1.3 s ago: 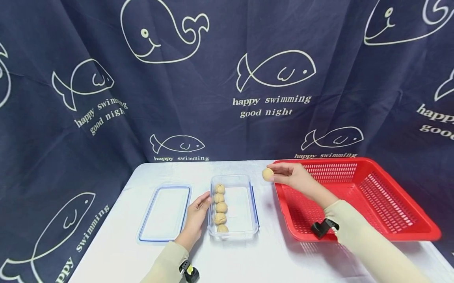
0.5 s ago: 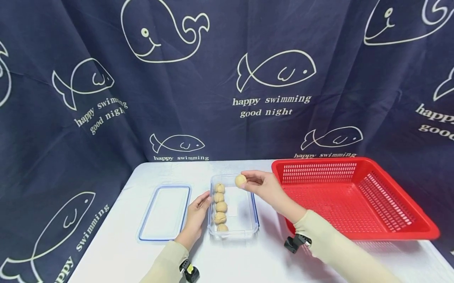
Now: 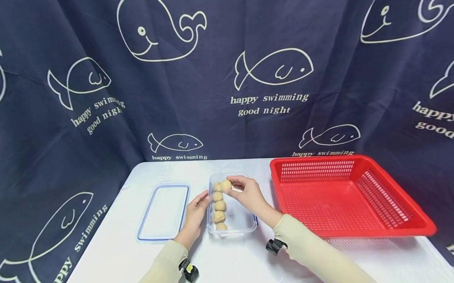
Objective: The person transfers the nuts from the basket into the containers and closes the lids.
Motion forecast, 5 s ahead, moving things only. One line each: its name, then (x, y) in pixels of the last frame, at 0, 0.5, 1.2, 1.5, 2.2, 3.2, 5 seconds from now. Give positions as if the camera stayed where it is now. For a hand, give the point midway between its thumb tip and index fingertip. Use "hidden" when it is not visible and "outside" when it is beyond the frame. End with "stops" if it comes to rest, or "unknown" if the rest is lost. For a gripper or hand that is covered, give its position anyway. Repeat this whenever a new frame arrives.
walnut: (226, 186) (223, 191) (226, 194) stops
left hand: (213, 195) (212, 195) (212, 195) (212, 195) (212, 194) (177, 186) (151, 202)
right hand: (230, 186) (228, 192) (231, 195) (231, 196) (230, 195) (192, 194) (181, 212)

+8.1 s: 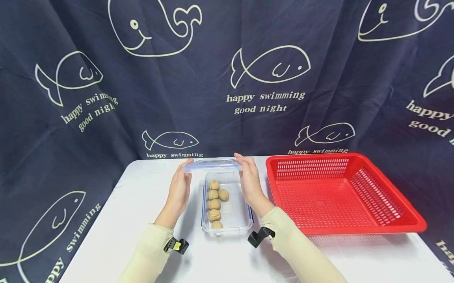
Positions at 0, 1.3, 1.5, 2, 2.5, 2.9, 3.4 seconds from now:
clear plastic lid with blue rim: (212, 164) (225, 196) (225, 197) (226, 199) (226, 199) (226, 199) hidden
left hand: (192, 163) (209, 192) (209, 193) (211, 192) (207, 198) (208, 198) unknown
right hand: (242, 161) (247, 187) (247, 188) (250, 190) (253, 194) (252, 194) unknown

